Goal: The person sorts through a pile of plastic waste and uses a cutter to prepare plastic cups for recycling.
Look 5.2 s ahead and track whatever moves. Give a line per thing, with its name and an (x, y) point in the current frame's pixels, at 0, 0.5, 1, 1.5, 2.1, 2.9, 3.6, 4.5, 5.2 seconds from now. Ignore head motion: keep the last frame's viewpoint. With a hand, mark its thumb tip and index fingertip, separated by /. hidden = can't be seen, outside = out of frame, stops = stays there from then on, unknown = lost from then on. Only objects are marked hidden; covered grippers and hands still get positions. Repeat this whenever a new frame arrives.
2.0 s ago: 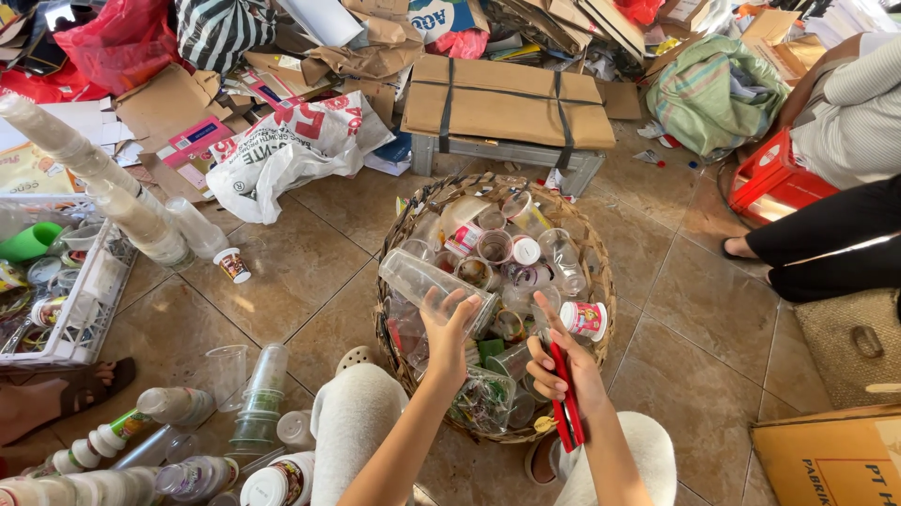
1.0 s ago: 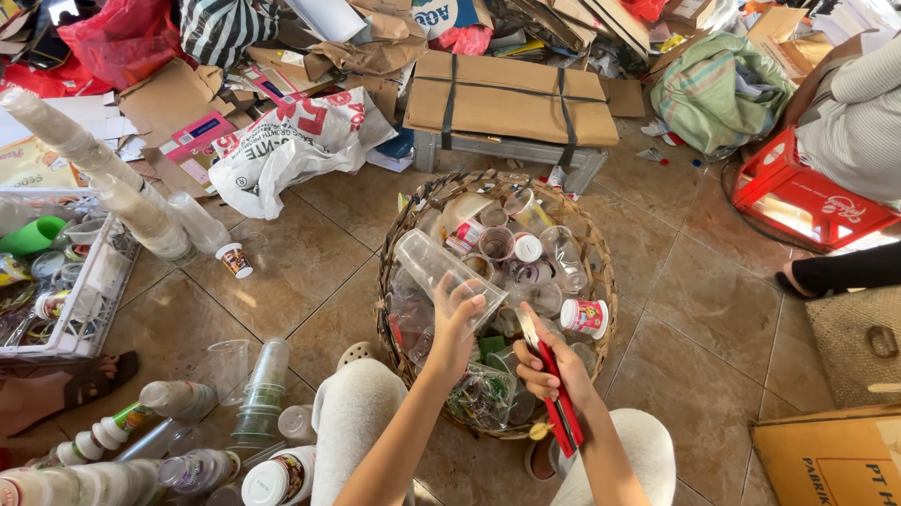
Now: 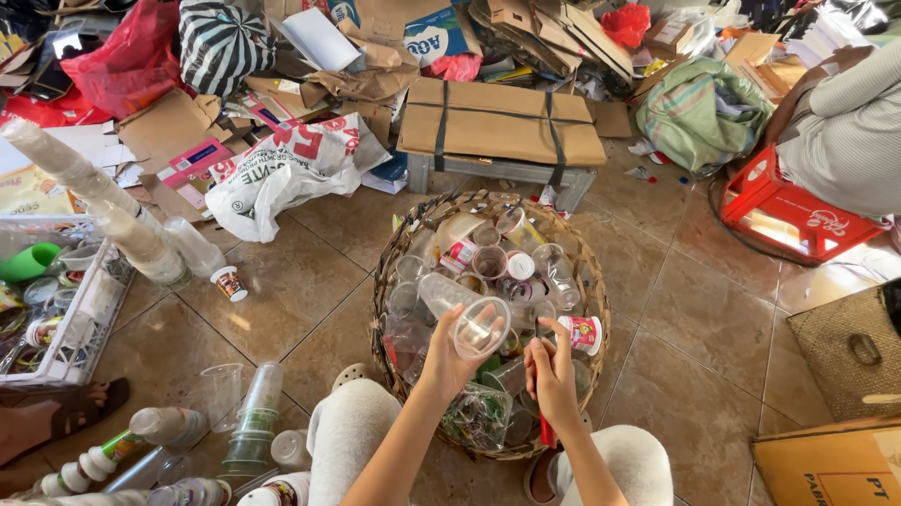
clear plastic cup: (462, 309) (454, 302) (459, 312) (476, 320) (482, 322) (463, 318) (477, 323) (466, 322) (463, 319)
red cutter: (543, 401) (523, 382) (529, 383) (543, 386) (551, 380) (525, 383) (528, 378) (520, 392) (521, 390)
left hand: (456, 307)/(479, 303) (463, 314)/(473, 301) (443, 306)/(476, 305) (454, 311)/(500, 316) (461, 313)/(507, 320) (438, 305)/(475, 309) (452, 309)/(480, 318) (447, 311)/(470, 313) (444, 309)/(468, 309)
right hand: (535, 341)/(538, 322) (496, 372)/(496, 358) (503, 369)/(504, 356) (514, 357)/(537, 322) (518, 362)/(545, 317) (504, 369)/(505, 344) (508, 373)/(509, 361) (495, 384)/(494, 371) (495, 379)/(492, 364)

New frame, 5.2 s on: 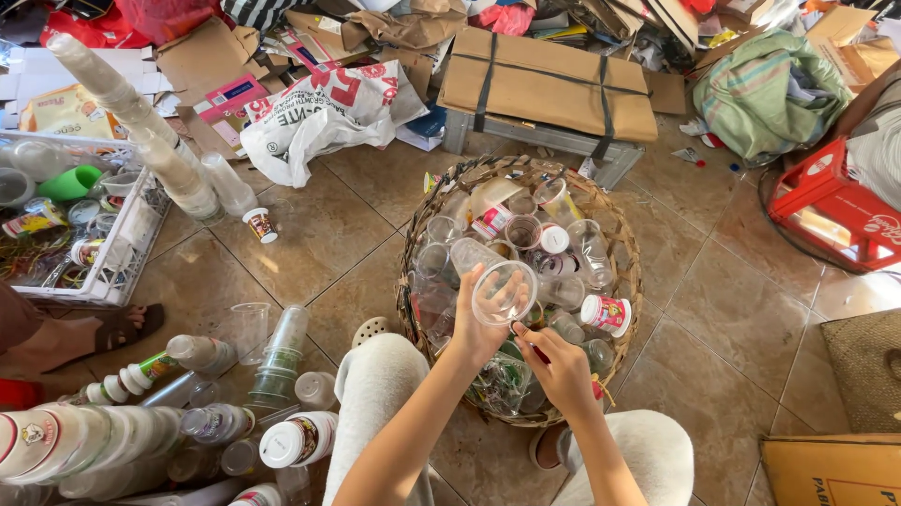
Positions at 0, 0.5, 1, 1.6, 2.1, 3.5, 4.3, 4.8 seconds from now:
clear plastic cup: (491, 280) (491, 281) (499, 284) (496, 280) (497, 281) (496, 285) (504, 285) (525, 296)
red cutter: (545, 357) (559, 356) (566, 352) (558, 356) (564, 354) (578, 356) (546, 367) (556, 358)
left hand: (475, 268)/(496, 271) (476, 268)/(505, 273) (488, 270)/(507, 275) (488, 271)/(506, 276) (492, 273)/(505, 277) (508, 286)/(505, 286) (507, 294)/(533, 293) (514, 304)/(554, 307)
right hand: (520, 343)/(518, 328) (531, 340)/(529, 323) (537, 337)/(536, 323) (529, 347)/(527, 336) (535, 343)/(531, 328) (546, 347)/(545, 336) (519, 352)/(529, 336) (530, 341)/(539, 338)

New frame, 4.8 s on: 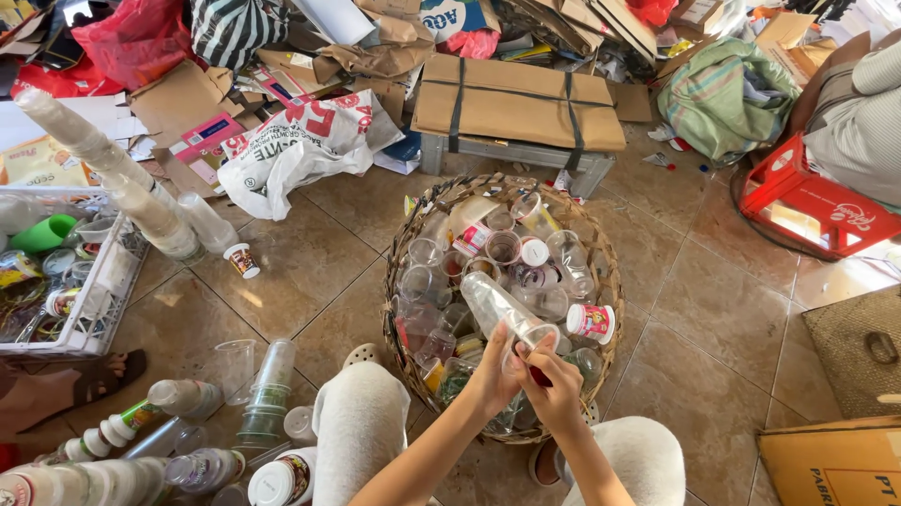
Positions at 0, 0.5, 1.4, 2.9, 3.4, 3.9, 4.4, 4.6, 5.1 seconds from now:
clear plastic cup: (508, 315) (507, 313) (475, 309) (458, 294) (469, 303) (470, 310) stops
red cutter: (542, 375) (548, 377) (562, 379) (533, 373) (556, 371) (552, 375) (575, 373) (554, 378) (562, 377)
left hand: (498, 324)/(537, 324) (517, 332)/(535, 323) (486, 319)/(505, 309) (459, 306)/(487, 295) (475, 305)/(489, 303) (453, 298)/(478, 302) stops
right hand: (515, 360)/(523, 356) (524, 360)/(530, 351) (544, 353)/(548, 356) (503, 365)/(507, 358) (518, 353)/(520, 346) (512, 369)/(520, 370) (546, 350)/(554, 352) (515, 376)/(519, 371) (528, 364)/(539, 365)

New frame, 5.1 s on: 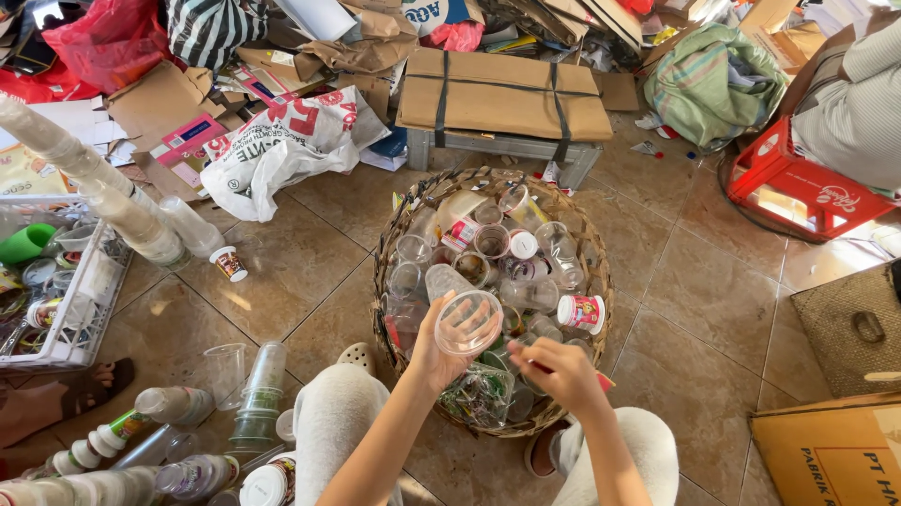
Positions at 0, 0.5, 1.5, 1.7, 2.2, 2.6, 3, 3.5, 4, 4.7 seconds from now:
clear plastic cup: (460, 308) (470, 312) (487, 299) (495, 306) (485, 302) (480, 302) (466, 299) (489, 297) (490, 298) (480, 301)
red cutter: (552, 368) (553, 359) (530, 363) (525, 368) (534, 355) (520, 361) (525, 355) (527, 355) (530, 351) (538, 348)
left hand: (446, 295)/(469, 298) (455, 298)/(476, 302) (483, 312)/(500, 311) (487, 317)/(510, 320) (493, 317)/(508, 315) (483, 312)/(512, 310) (477, 313)/(499, 296) (485, 309)/(517, 303) (496, 309)/(521, 310) (494, 314)/(530, 316)
right hand: (518, 356)/(529, 356) (517, 349)/(521, 344) (503, 346)/(515, 342) (500, 350)/(510, 345) (510, 336)/(518, 333) (497, 346)/(501, 335) (509, 338)/(509, 329) (506, 339)/(512, 332) (505, 338)/(512, 336) (520, 330)/(521, 321)

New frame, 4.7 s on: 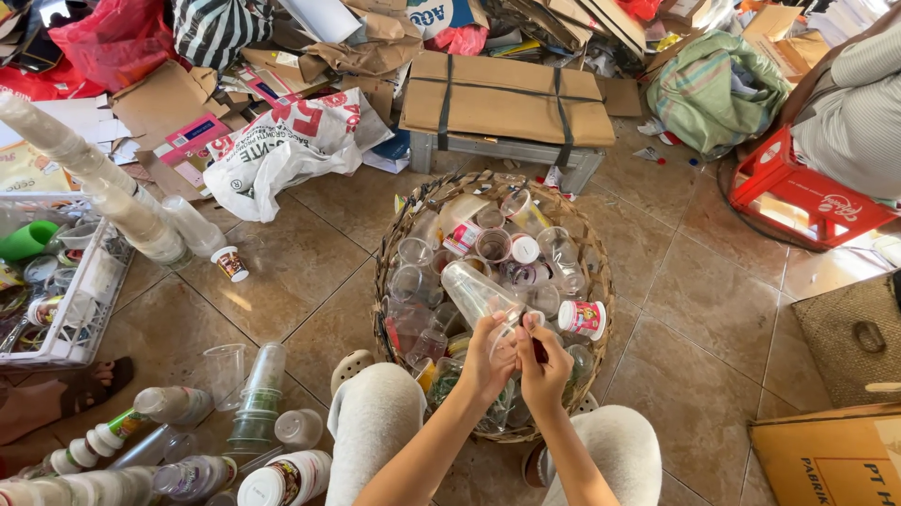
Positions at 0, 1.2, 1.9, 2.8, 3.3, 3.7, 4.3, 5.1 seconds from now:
clear plastic cup: (483, 302) (475, 295) (445, 287) (469, 310) (473, 312) (473, 311) (483, 323) (464, 304)
red cutter: (541, 350) (533, 349) (537, 380) (563, 362) (561, 364) (566, 368) (578, 362) (574, 352)
left hand: (497, 315)/(533, 318) (483, 307)/(504, 302) (448, 283)/(462, 270) (467, 291)/(481, 302) (470, 297)/(478, 303) (471, 297)/(480, 305) (483, 306)/(490, 310) (486, 307)/(469, 300)
right hand: (522, 332)/(523, 323) (508, 335)/(510, 326) (520, 344)/(513, 342) (515, 353)/(518, 350) (517, 356)/(526, 356) (514, 366)/(515, 360) (527, 360)/(532, 357) (548, 339)/(547, 324)

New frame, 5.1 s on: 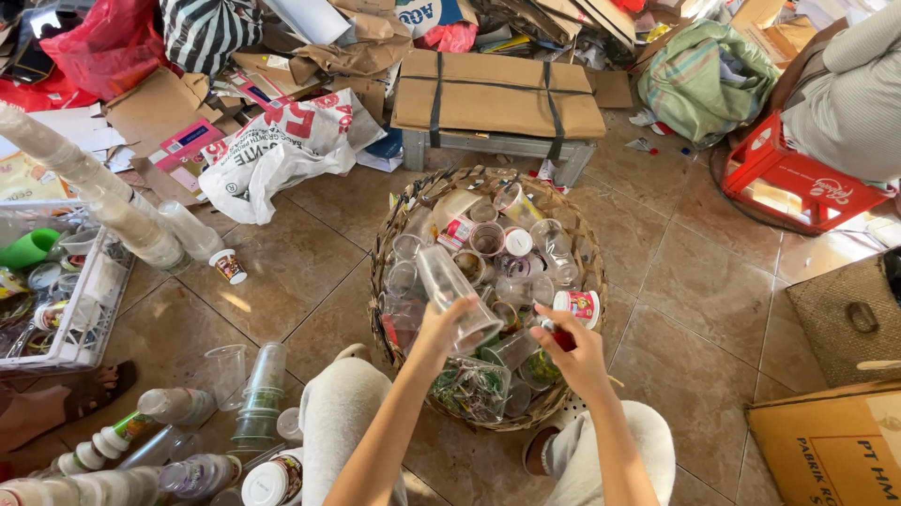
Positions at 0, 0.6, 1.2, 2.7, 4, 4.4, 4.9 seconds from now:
clear plastic cup: (455, 298) (467, 298) (521, 274) (510, 274) (477, 280) (496, 290) (498, 291)
red cutter: (565, 342) (530, 382) (543, 377) (535, 381) (533, 366) (533, 348) (538, 348)
left hand: (477, 300)/(460, 294) (446, 303)/(469, 271) (464, 302)/(449, 286) (524, 340)/(490, 275) (488, 308)/(504, 298) (487, 303)/(523, 313) (489, 307)/(526, 309)
right hand: (538, 329)/(538, 315) (520, 321)/(502, 334) (553, 312)/(540, 302) (550, 319)/(536, 319) (541, 331)/(537, 308) (516, 331)/(519, 311) (520, 332)/(523, 315)

